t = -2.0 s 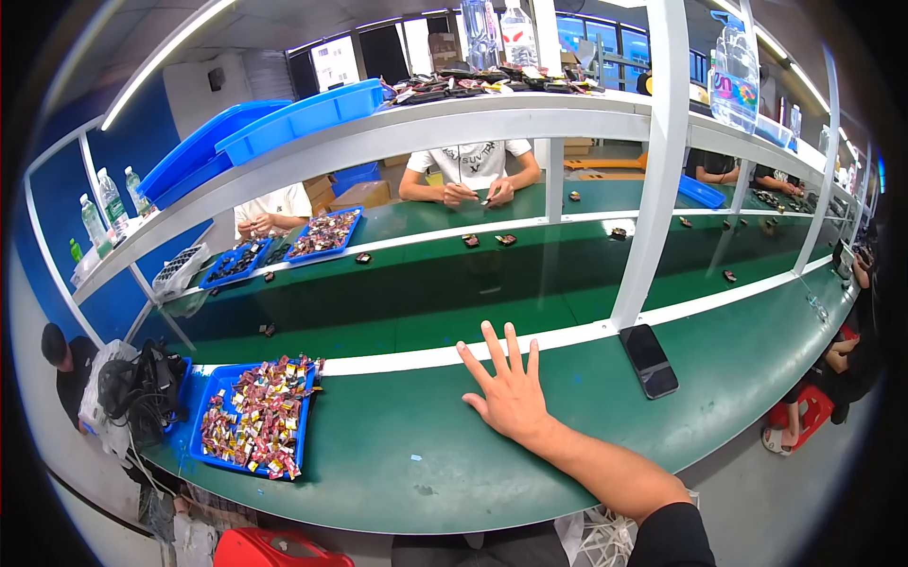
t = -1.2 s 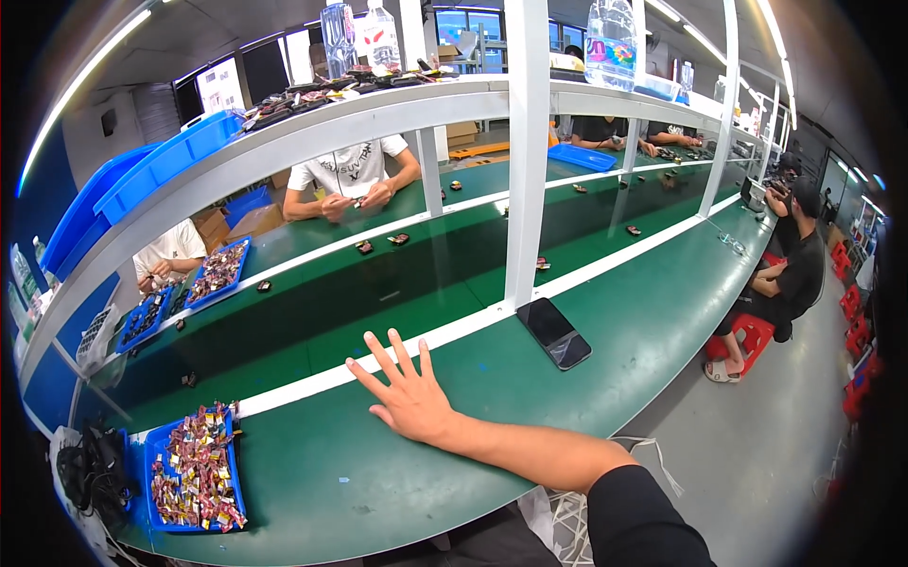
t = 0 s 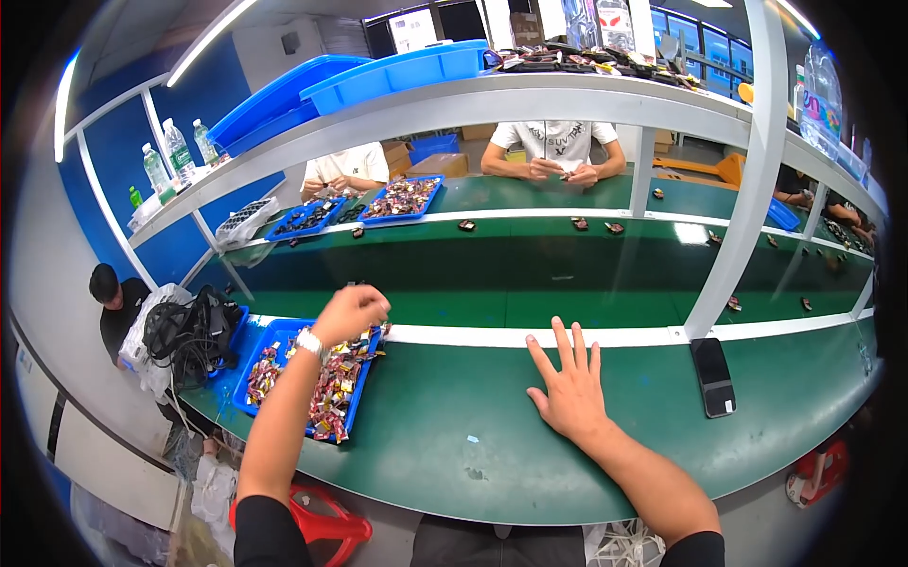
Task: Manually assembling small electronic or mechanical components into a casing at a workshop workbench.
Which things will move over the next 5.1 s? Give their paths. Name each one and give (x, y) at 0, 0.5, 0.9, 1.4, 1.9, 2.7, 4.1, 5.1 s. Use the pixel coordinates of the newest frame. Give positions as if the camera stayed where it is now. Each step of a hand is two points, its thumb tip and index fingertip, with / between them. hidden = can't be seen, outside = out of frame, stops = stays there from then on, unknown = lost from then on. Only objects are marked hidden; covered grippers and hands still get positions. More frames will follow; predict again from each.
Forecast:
small black casing with red circuit board: (363, 286) (367, 287) (371, 290) (470, 319) (503, 363) (510, 363) stops
left hand: (383, 307)/(385, 309) (363, 282)/(364, 271) (373, 292)/(372, 280) (472, 313)/(476, 297) (502, 358)/(508, 349) (507, 363)/(516, 351) (502, 367)/(509, 357) (503, 365)/(507, 355)
right hand: (535, 393)/(530, 340) (551, 388)/(515, 352) (550, 393)/(516, 355) (538, 374)/(542, 334) (517, 375)/(514, 356) (521, 379)/(519, 368) (514, 378)/(511, 371) (512, 377)/(506, 368)

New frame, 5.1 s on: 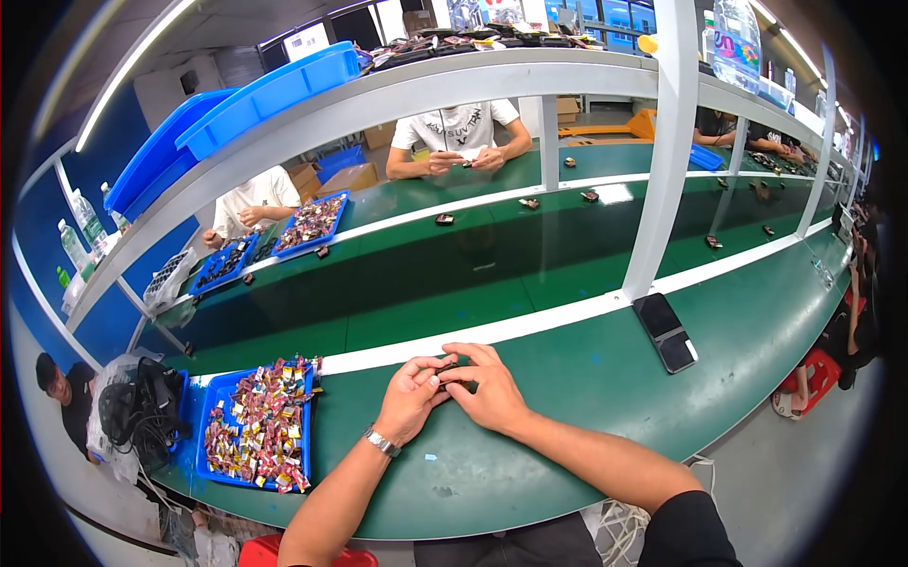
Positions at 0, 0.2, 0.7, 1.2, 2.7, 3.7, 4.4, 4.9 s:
small black casing with red circuit board: (444, 378) (442, 379) (447, 378) (450, 380) (478, 314) (534, 284) stops
left hand: (438, 376)/(440, 364) (435, 376)/(436, 363) (435, 374)/(437, 360) (439, 375)/(440, 363) (442, 361)/(441, 344) (449, 405)/(459, 391) stops
right hand: (451, 386)/(441, 378) (451, 386)/(439, 375) (451, 381)/(449, 370) (450, 380)/(450, 368) (485, 300)/(489, 300) (477, 392)/(431, 395) (473, 396)/(428, 397) (469, 401)/(429, 398)

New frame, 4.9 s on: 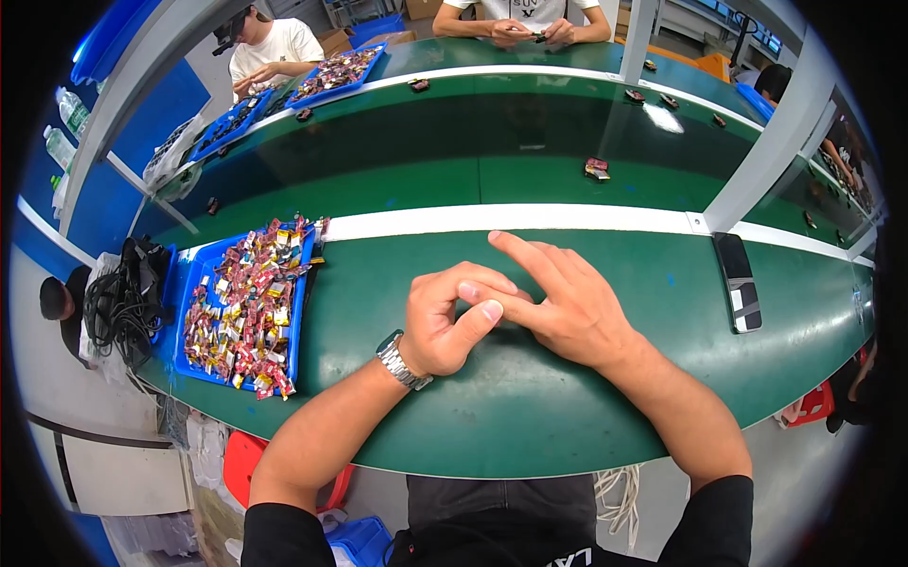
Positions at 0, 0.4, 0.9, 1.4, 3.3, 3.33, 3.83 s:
small black casing with red circuit board: (213, 206) (213, 206) (213, 206) (213, 206) (351, 158) (383, 161) (514, 244)
left hand: (492, 305)/(505, 286) (493, 305)/(504, 289) (491, 280)/(504, 276) (416, 243)/(414, 238) (322, 177)/(320, 166) (347, 185)/(346, 173) (487, 261)/(487, 252)
right hand: (521, 300)/(473, 289) (515, 305)/(476, 290) (525, 298)/(483, 275) (523, 300)/(481, 252) (517, 285)/(511, 238) (515, 282)/(509, 237) (521, 249)/(515, 228)

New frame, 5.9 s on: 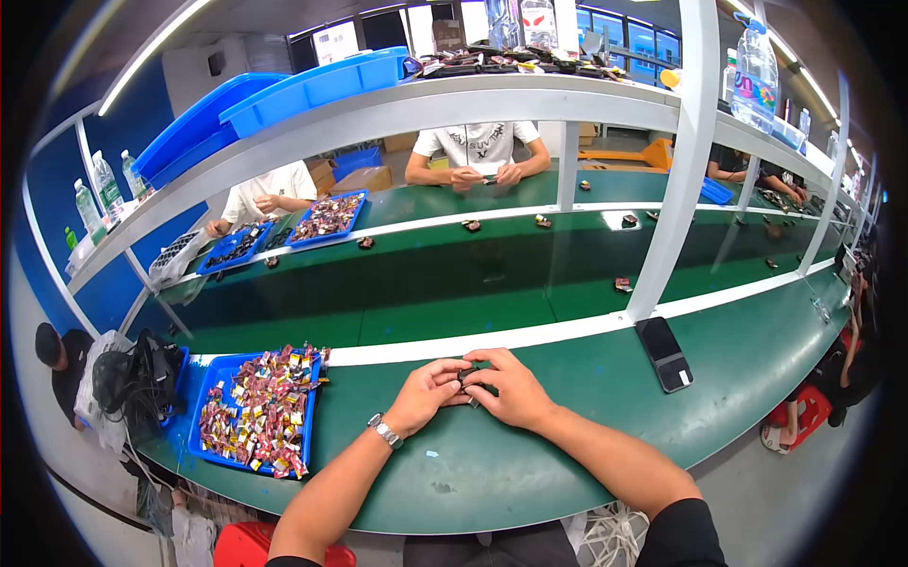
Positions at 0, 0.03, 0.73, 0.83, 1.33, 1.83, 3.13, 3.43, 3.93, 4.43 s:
right hand: (472, 392)/(470, 383) (471, 392)/(470, 383) (470, 388)/(464, 379) (471, 388)/(464, 378) (474, 384)/(465, 376) (471, 385)/(463, 372) (470, 381)/(471, 371) (471, 378)/(473, 372) (471, 374)/(473, 366) (475, 366)/(481, 357)

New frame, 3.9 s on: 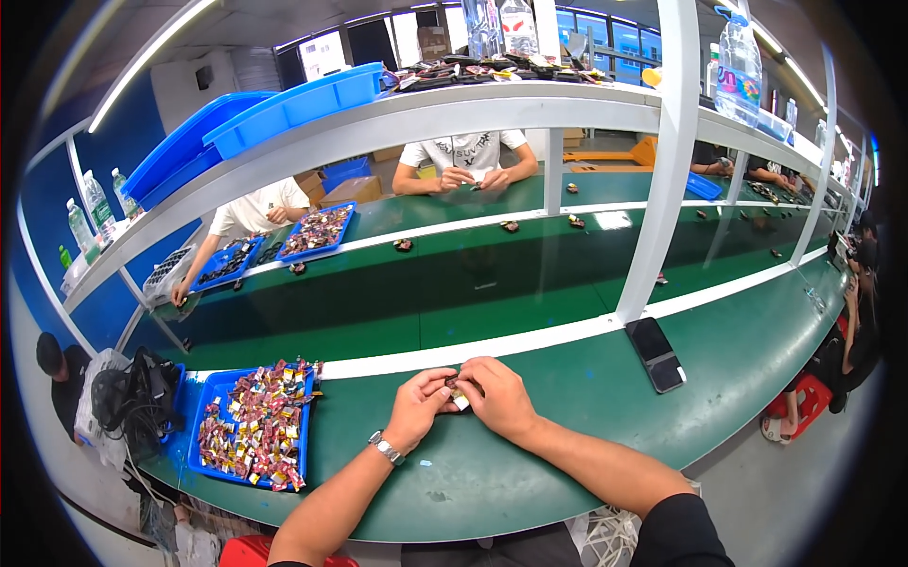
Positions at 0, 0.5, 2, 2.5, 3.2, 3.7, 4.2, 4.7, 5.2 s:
small black casing with red circuit board: (457, 390) (463, 384) (505, 306) stops
small black casing with red circuit board: (186, 343) (186, 343) (186, 343) (186, 343) (186, 343) (186, 343) (223, 325) (298, 316) (472, 394)
left hand: (448, 388)/(454, 372) (447, 384)/(452, 368) (461, 406)/(441, 416) (306, 382)/(296, 394) (201, 368)/(193, 369) (213, 342)/(197, 355) (219, 342)/(203, 349) (336, 328)/(330, 320) (462, 393)/(458, 377)
right hand: (462, 382)/(463, 375) (466, 375)/(471, 366) (475, 341)/(496, 350) (461, 366)/(481, 371) (446, 396)/(470, 397) (455, 407)/(474, 408) (461, 407)/(481, 406) (429, 404)/(444, 397) (415, 448)/(382, 427)

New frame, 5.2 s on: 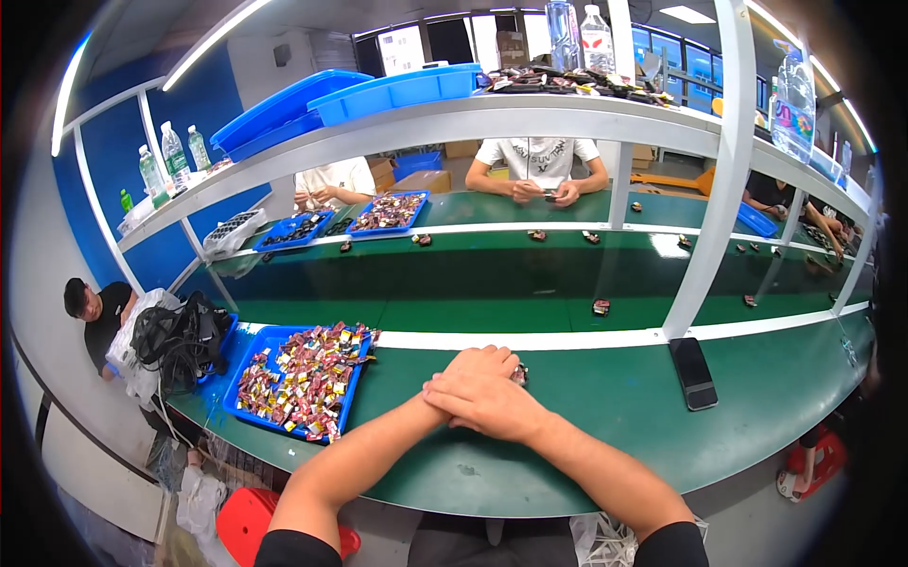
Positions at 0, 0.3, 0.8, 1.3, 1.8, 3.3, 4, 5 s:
small black casing with red circuit board: (519, 374) (509, 379) (504, 379) (497, 374) stops
left hand: (506, 381)/(505, 366) (499, 386)/(502, 372) (490, 389)/(496, 375) (491, 384)/(496, 349) (493, 371)/(506, 349) (487, 385)/(500, 366) stops
right hand: (453, 423)/(429, 395) (447, 412)/(424, 398) (513, 370)/(506, 355) (512, 374)/(508, 356) (514, 372)/(500, 354) (503, 385)/(502, 379) (493, 383)/(493, 376) (495, 386)/(489, 375)

